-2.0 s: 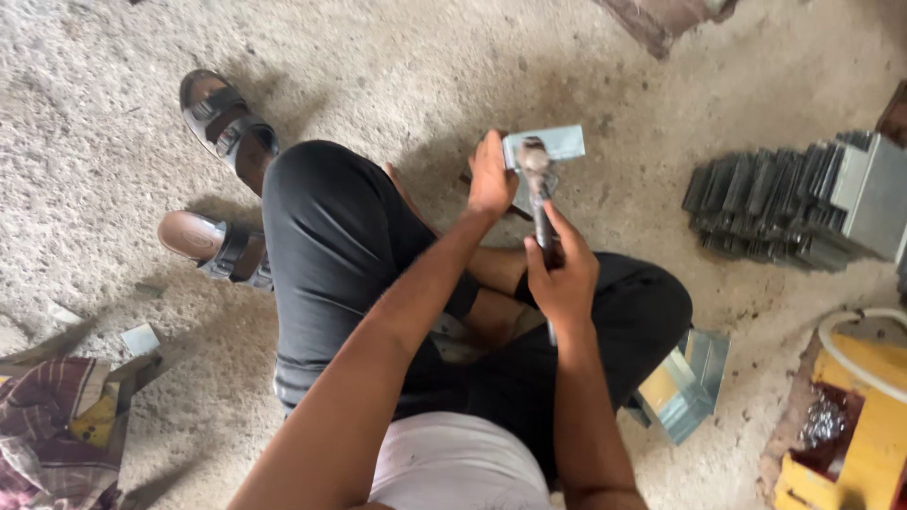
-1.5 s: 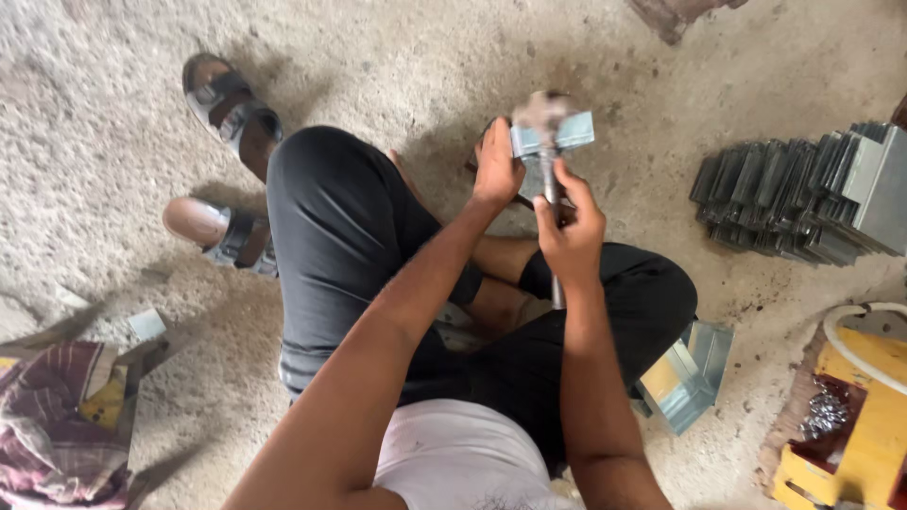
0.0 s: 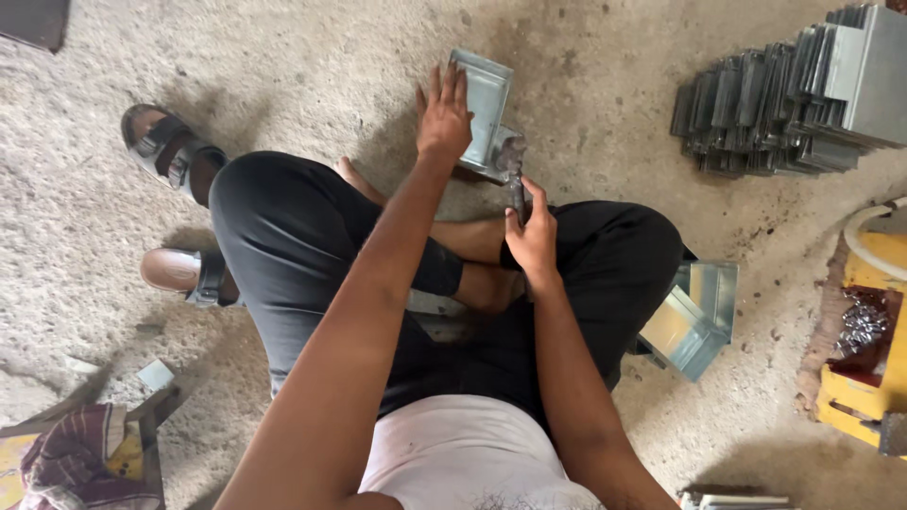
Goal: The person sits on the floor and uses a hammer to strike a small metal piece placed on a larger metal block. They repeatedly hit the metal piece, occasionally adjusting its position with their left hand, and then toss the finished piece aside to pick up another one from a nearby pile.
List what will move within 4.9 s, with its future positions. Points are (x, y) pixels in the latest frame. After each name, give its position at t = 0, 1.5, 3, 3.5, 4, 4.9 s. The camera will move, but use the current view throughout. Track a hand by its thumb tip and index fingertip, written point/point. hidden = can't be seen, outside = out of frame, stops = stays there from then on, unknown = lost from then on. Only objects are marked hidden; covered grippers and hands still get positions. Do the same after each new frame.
ball-peen hammer: (516, 191) (630, 279) (556, 216) (530, 193) (576, 165) (518, 187)
small sheet-metal box: (478, 109) (503, 140) (510, 142) (445, 168) (438, 167) (452, 127)
left hand: (472, 116)/(464, 69) (461, 130)/(466, 147) (477, 136)/(475, 139) (438, 144)/(410, 112) (412, 133)/(403, 98) (403, 124)/(376, 69)
right hand: (510, 209)/(527, 179) (586, 323)/(634, 281) (543, 232)/(566, 194) (520, 213)/(539, 182) (550, 205)/(591, 171) (506, 188)/(529, 162)

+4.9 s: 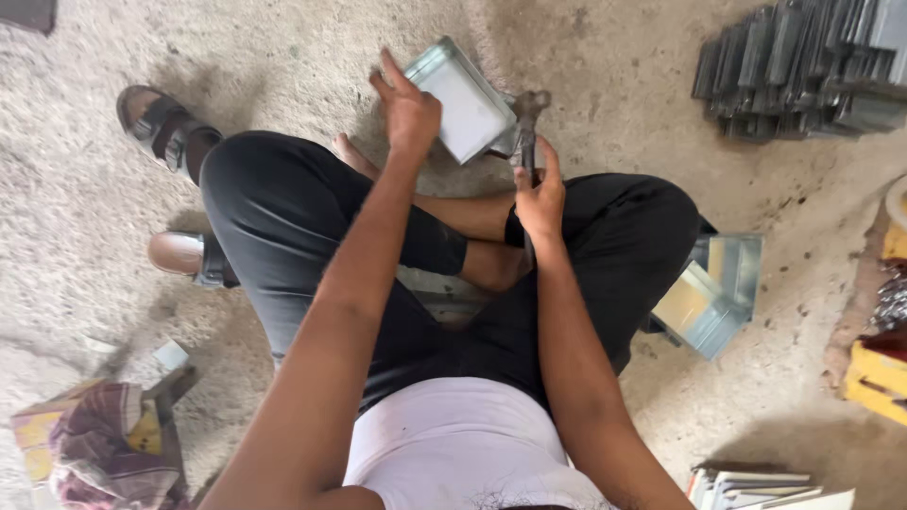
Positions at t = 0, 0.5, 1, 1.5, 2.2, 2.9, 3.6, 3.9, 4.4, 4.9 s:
ball-peen hammer: (526, 159) (567, 143) (540, 145) (683, 127) (547, 123) (542, 147) (540, 182) (603, 199) (561, 161) (553, 140)
small sheet-metal box: (458, 99) (456, 130) (455, 122) (448, 101) (448, 97) (456, 81) (504, 67) (508, 89) (432, 76) (457, 151)
left hand: (408, 98)/(377, 41) (467, 100)/(480, 83) (460, 90)/(487, 76) (469, 101)/(472, 89) (471, 92)/(471, 88) (480, 132)/(465, 118) (450, 64)/(465, 82) (465, 89)/(470, 111) (475, 101)/(474, 95) (430, 118)/(421, 83)
right hand: (513, 160)/(537, 132) (550, 168)/(578, 143) (527, 158)/(546, 138) (620, 175)/(665, 154) (542, 137)/(556, 111) (529, 162)/(542, 140) (529, 225)/(550, 196) (576, 220)/(595, 209) (556, 182)/(575, 158) (543, 166)/(564, 140)

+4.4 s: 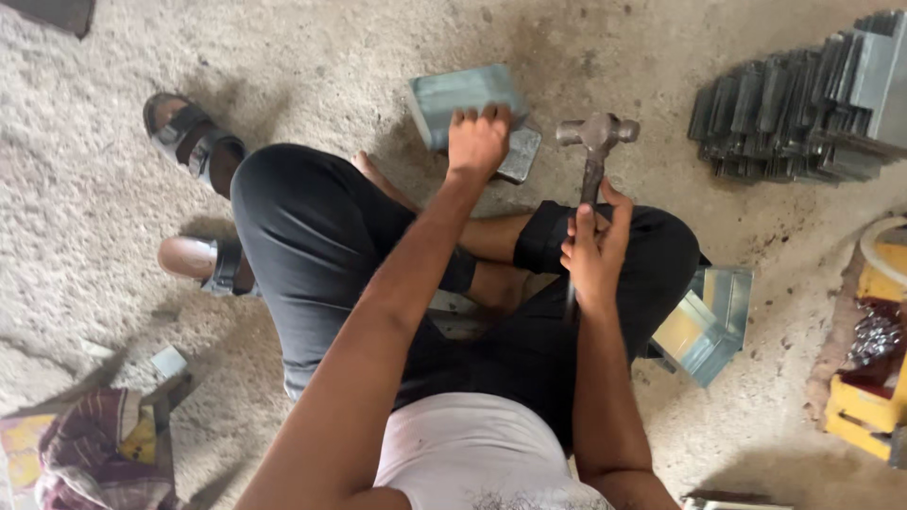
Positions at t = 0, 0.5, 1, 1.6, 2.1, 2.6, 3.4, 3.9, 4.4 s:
ball-peen hammer: (591, 191) (586, 172) (554, 201) (530, 202) (519, 221) (519, 221) (523, 230) (541, 203) (544, 196)
small sheet-metal box: (466, 103) (479, 174) (462, 139) outside stops
small sheet-metal box: (693, 337) (693, 337) (693, 337) (693, 337) (683, 350) (726, 217) (452, 165) (477, 184) (471, 140)
left hand: (500, 130)/(499, 124) (452, 142)/(447, 108) (425, 109)/(400, 73) (443, 134)/(423, 88) (445, 168)/(444, 159) (466, 168)/(472, 172) (428, 145)/(443, 112) (459, 158)/(495, 141) (478, 141)/(502, 118)
right hand: (582, 210)/(600, 189) (571, 195)/(592, 172) (541, 205)/(555, 191) (521, 226)/(530, 209) (651, 305)/(652, 317) (687, 274)/(692, 266) (513, 221)/(518, 202) (523, 211)/(551, 175) (534, 209)/(560, 180)

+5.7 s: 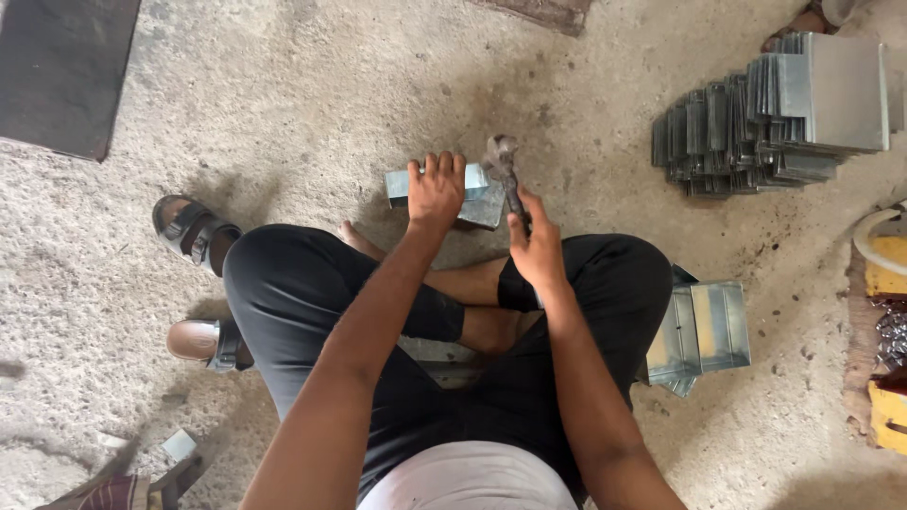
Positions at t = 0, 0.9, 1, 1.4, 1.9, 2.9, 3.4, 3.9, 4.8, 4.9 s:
ball-peen hammer: (513, 195) (468, 196) (466, 179) (470, 188) (533, 168) (531, 221) (573, 224) (551, 249) (512, 196) (523, 180)
small sheet-metal box: (435, 183) (481, 169) (479, 162) (477, 159) (455, 169) (442, 167) (453, 191) (450, 183) (443, 204) (444, 195)
left hand: (453, 175)/(454, 164) (448, 185)/(441, 163) (448, 187)/(446, 169) (447, 188)/(444, 170) (464, 177)/(465, 155) (471, 211)/(456, 193) (485, 170)/(461, 179) (454, 194)/(441, 201) (452, 173)/(470, 151) (456, 173)/(472, 153)
right hand: (514, 210)/(528, 182) (462, 223)/(465, 184) (467, 221)/(473, 187) (473, 223)/(472, 194) (528, 216)/(539, 187) (514, 230)/(537, 204) (547, 244)/(579, 234) (538, 250)/(558, 235) (518, 218)/(513, 194) (523, 203)/(524, 179)

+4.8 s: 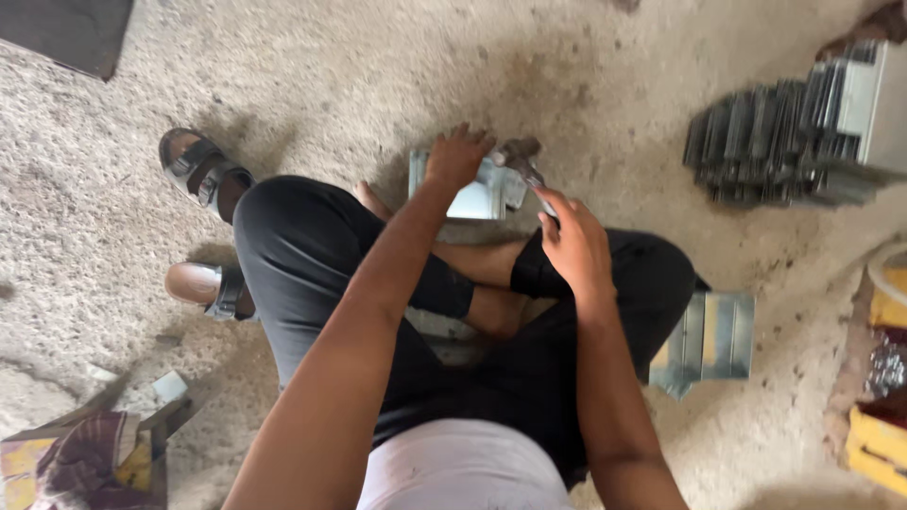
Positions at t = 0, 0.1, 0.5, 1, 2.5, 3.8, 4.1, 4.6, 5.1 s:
ball-peen hammer: (539, 188) (554, 174) (526, 177) (567, 221) (565, 214) (509, 223) (531, 226) (553, 225) (554, 224)
small sheet-metal box: (458, 186) (460, 176) (466, 179) (479, 194) (474, 131) (487, 152) (487, 161) (478, 175) (491, 158)
left hand: (472, 154)/(493, 133) (476, 155)/(495, 136) (485, 154)/(500, 139) (457, 172)/(470, 124) (523, 120)/(516, 120) (520, 157)/(525, 130) (482, 114)/(494, 97) (429, 174)/(444, 138) (470, 138)/(481, 118)
right hand: (542, 212)/(540, 186) (553, 198)/(558, 172) (528, 199)/(528, 176) (558, 229)/(573, 208) (559, 233)/(544, 228) (512, 218)/(502, 236) (536, 222)/(518, 240) (558, 217)/(541, 232) (556, 222)/(538, 239)

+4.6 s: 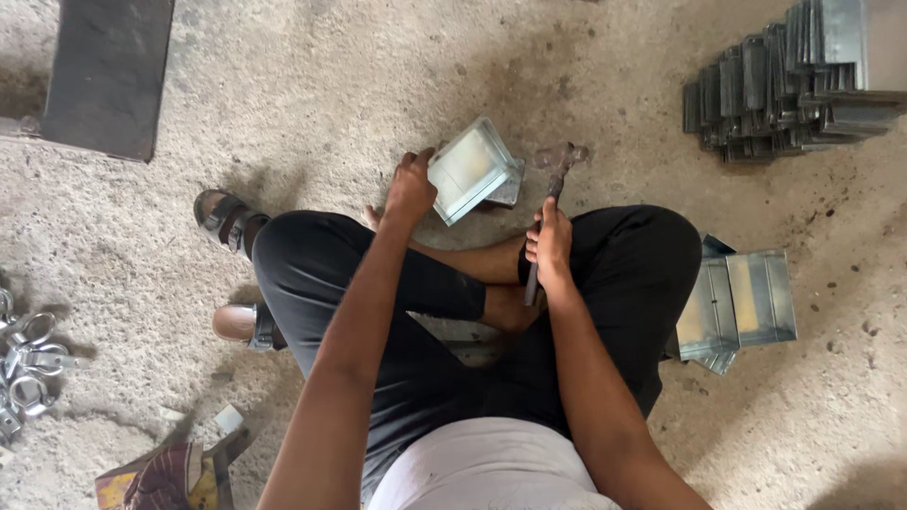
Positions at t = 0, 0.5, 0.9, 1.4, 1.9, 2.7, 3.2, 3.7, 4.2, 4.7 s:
ball-peen hammer: (550, 205) (546, 203) (596, 160) (556, 147) (545, 197) (471, 156) (503, 155) (553, 142) (540, 203) (553, 179)
small sheet-metal box: (469, 170) (477, 152) (467, 150) (466, 147) (497, 135) (505, 136) (499, 132) (464, 150) (462, 148) (457, 165)
left hand: (422, 178)/(431, 141) (453, 137)/(461, 116) (471, 150)/(477, 131) (472, 148)/(478, 131) (463, 159)/(449, 135) (473, 167)/(469, 150) (467, 163)/(464, 146) (474, 147)/(477, 129) (487, 135)/(471, 108) (498, 157)/(481, 156)
right hand: (553, 197)/(540, 215) (546, 201)/(534, 221) (587, 187)/(575, 176) (551, 166)/(557, 162) (541, 213)/(528, 220) (468, 173)/(485, 171) (501, 171)/(506, 173) (550, 151)/(545, 162) (530, 201)/(534, 209) (544, 186)/(571, 157)

